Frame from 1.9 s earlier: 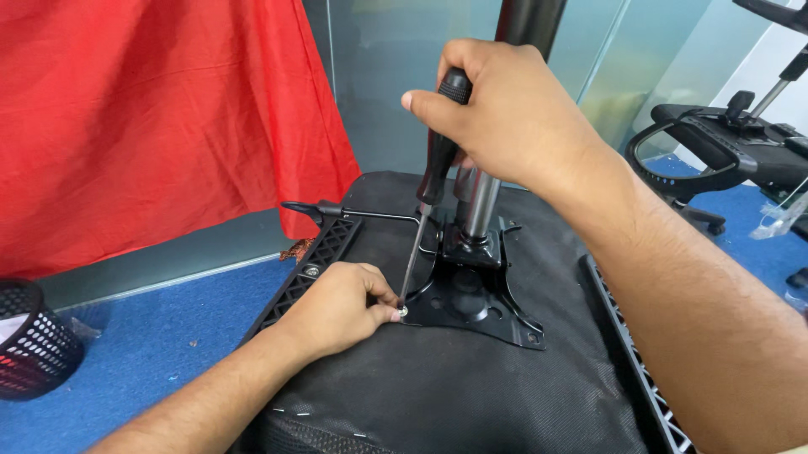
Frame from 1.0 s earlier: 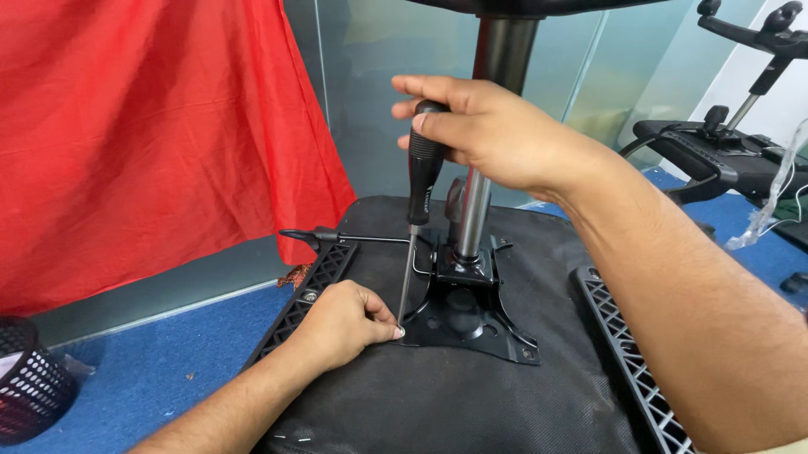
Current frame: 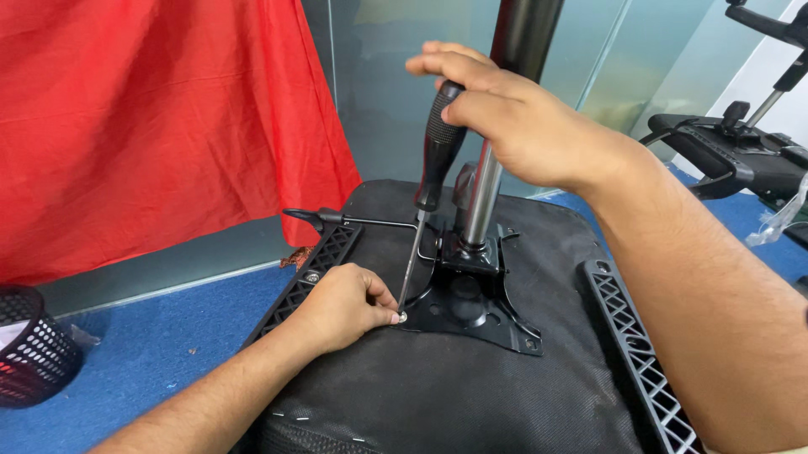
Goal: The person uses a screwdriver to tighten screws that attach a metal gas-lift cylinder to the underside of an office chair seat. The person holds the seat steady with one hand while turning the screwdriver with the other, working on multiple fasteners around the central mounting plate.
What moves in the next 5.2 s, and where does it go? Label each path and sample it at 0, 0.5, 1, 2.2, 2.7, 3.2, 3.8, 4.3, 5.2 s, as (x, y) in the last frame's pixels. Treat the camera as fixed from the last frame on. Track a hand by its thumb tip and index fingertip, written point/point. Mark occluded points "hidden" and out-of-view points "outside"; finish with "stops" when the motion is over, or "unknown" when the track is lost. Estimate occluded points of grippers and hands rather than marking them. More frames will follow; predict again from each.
black-handled screwdriver: (427, 202) (435, 201) (447, 204) (432, 202) (430, 203) (445, 201) (441, 197) (434, 195) (435, 200)
left hand: (394, 320)/(392, 314) (398, 317)/(392, 313) (394, 316)/(393, 313) (397, 320)/(389, 316) (435, 224)/(445, 204) (423, 155)/(445, 221) (429, 154)/(442, 217) (435, 161)/(439, 202) (432, 162)/(434, 220)
right hand: (428, 103)/(424, 88) (428, 102)/(435, 109) (446, 111)/(477, 129) (429, 97)/(428, 108) (401, 109)/(445, 121) (432, 117)/(435, 100) (440, 103)/(434, 76) (440, 85)/(425, 82) (425, 119)/(440, 92)

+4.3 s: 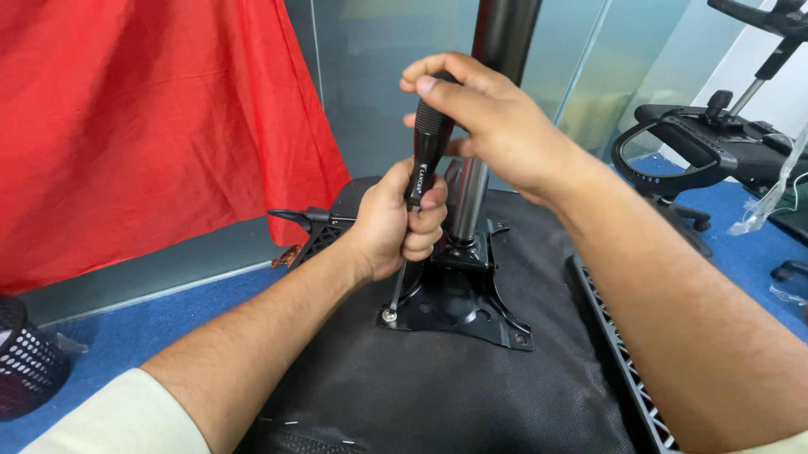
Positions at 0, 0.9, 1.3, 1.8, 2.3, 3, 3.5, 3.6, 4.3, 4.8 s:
black-handled screwdriver: (417, 194) (418, 199) (404, 199) (435, 198) (439, 201) (430, 205) (421, 194) (428, 195) (420, 192) (429, 199)
left hand: (418, 159)/(422, 201) (414, 160)/(418, 219) (387, 158)/(394, 224) (410, 171)/(412, 234) (408, 181)/(407, 242) (408, 179)/(407, 233) (422, 186)/(408, 222) (428, 192)/(417, 221) (438, 209)/(418, 212) (459, 193)/(429, 215)
right hand: (417, 82)/(402, 80) (403, 117)/(418, 89) (411, 102)/(407, 83) (429, 96)/(460, 94) (438, 108)/(466, 102) (421, 100)/(453, 109) (427, 115)/(421, 70) (417, 114)/(428, 76) (435, 96)/(408, 58) (413, 117)/(439, 117)

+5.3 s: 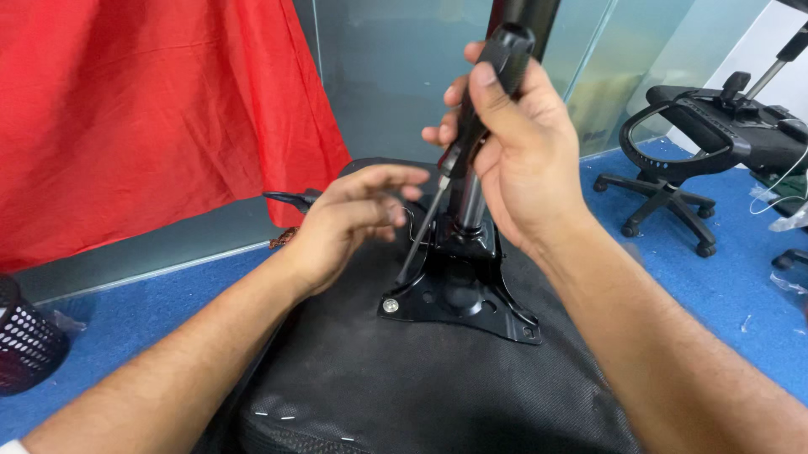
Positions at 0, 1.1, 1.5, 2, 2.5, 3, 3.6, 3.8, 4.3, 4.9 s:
black-handled screwdriver: (454, 161) (414, 188) (403, 190) (417, 174) (425, 175) (422, 184) (428, 185) (414, 180) (420, 183) (434, 179)
left hand: (389, 212)/(418, 178) (347, 303)/(385, 303) (424, 231)/(424, 242) (433, 200)/(411, 229) (439, 212)/(398, 224) (453, 201)/(444, 220) (445, 205)/(412, 232) (430, 208)/(391, 226) (430, 212)/(398, 229) (398, 292)/(411, 276)
right hand: (485, 69)/(471, 52) (446, 93)/(404, 93) (397, 98)/(388, 90) (392, 57)/(415, 97) (455, 20)/(397, 90) (454, 26)/(422, 102) (468, 21)/(435, 101) (435, 17)/(401, 98) (442, 34)/(423, 101) (454, 23)/(431, 101)

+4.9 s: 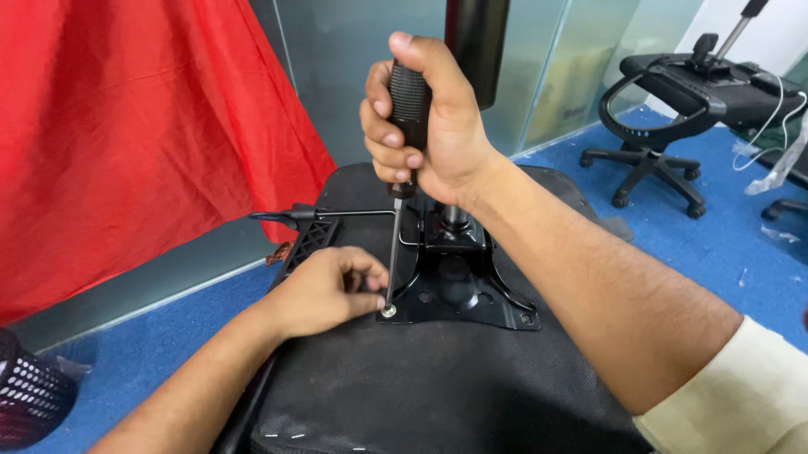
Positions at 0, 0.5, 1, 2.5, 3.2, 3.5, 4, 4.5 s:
black-handled screwdriver: (401, 187) (389, 185) (399, 186) (384, 199) (388, 208) (382, 210) (357, 224) (372, 203)
silver screw with washer: (388, 310) (381, 309) (370, 317) (366, 320) (365, 324) (366, 323) (365, 328) (364, 318)
left hand: (383, 299)/(395, 282) (378, 314)/(372, 303) (355, 320)/(361, 316) (359, 190)/(379, 246) (365, 196)/(379, 251) (365, 206)/(387, 253) (390, 273)/(408, 241) (353, 325)/(354, 320)
right hand: (405, 31)/(391, 108) (389, 38)/(363, 96) (437, 48)/(394, 92) (366, 59)/(371, 116) (384, 67)/(387, 128) (371, 64)/(376, 137) (314, 89)/(333, 154) (352, 112)/(365, 106)

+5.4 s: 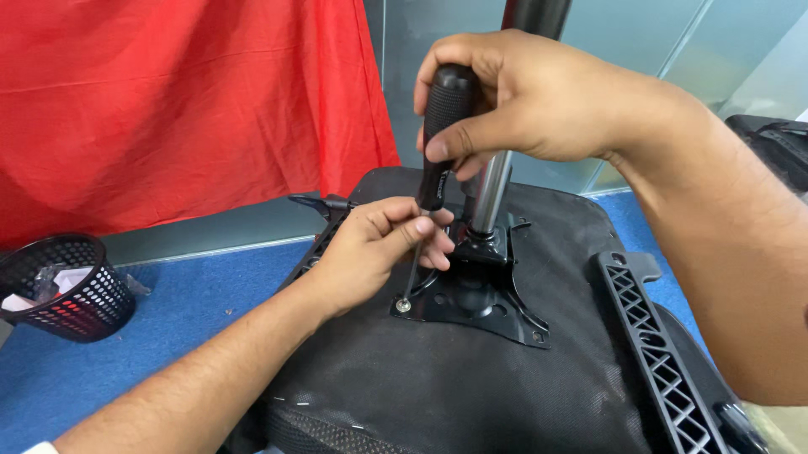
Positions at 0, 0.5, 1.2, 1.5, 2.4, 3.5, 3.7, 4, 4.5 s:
black-handled screwdriver: (431, 195) (427, 192) (424, 191) (464, 185) (487, 290) (552, 357) stops
silver screw with washer: (403, 305) (401, 303) (402, 303) (420, 304) stops
left hand: (424, 221)/(443, 222) (422, 223)/(438, 224) (442, 194)/(450, 180) (414, 277)/(422, 247) (428, 287)/(417, 288) (550, 309)/(519, 307) (599, 327)/(558, 320) (616, 340)/(576, 331) (619, 348)/(581, 339)
right hand: (432, 151)/(422, 116) (435, 139)/(421, 109) (412, 141)/(409, 97) (461, 117)/(466, 69) (472, 299)/(472, 240) (670, 289)/(663, 300) (737, 350)/(733, 361) outside outside

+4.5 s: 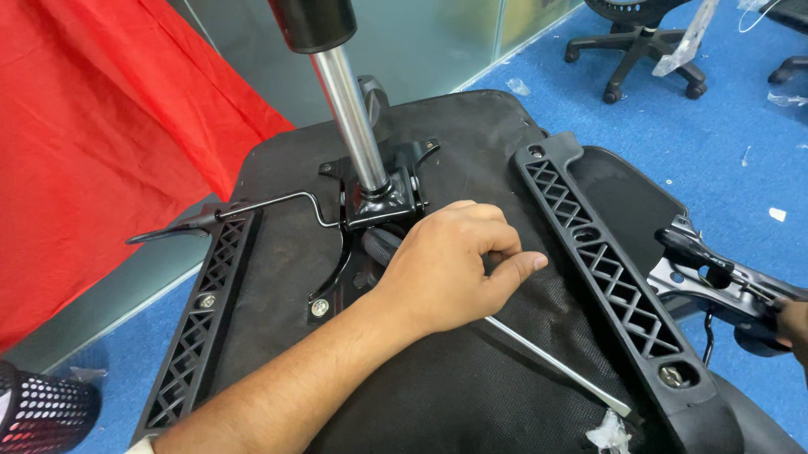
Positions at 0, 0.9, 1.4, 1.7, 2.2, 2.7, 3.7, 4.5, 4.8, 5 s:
black-handled screwdriver: (482, 315) (482, 315) (482, 315) (482, 315) (482, 315) (482, 315) (435, 296) (448, 251) (478, 197) (510, 156)
silver screw with washer: hidden hidden hidden hidden (591, 74) (448, 144) (453, 274) stops
left hand: (539, 263)/(501, 267) (579, 249)/(564, 240) (603, 256)/(588, 241) (593, 252)/(579, 241) (422, 201)/(418, 194) (311, 160)/(307, 148) (412, 300)/(417, 268) (422, 242)/(441, 212) (432, 170)/(437, 114) (431, 248)/(424, 227)
right hand: (764, 344)/(763, 345) (787, 297)/(784, 295) (635, 211)/(626, 207) (623, 200)/(610, 206) (610, 69)/(603, 63) (465, 140)/(450, 128) (460, 263)/(463, 269) (454, 173)/(446, 203) (441, 165)/(424, 140) (517, 51)/(469, 89)

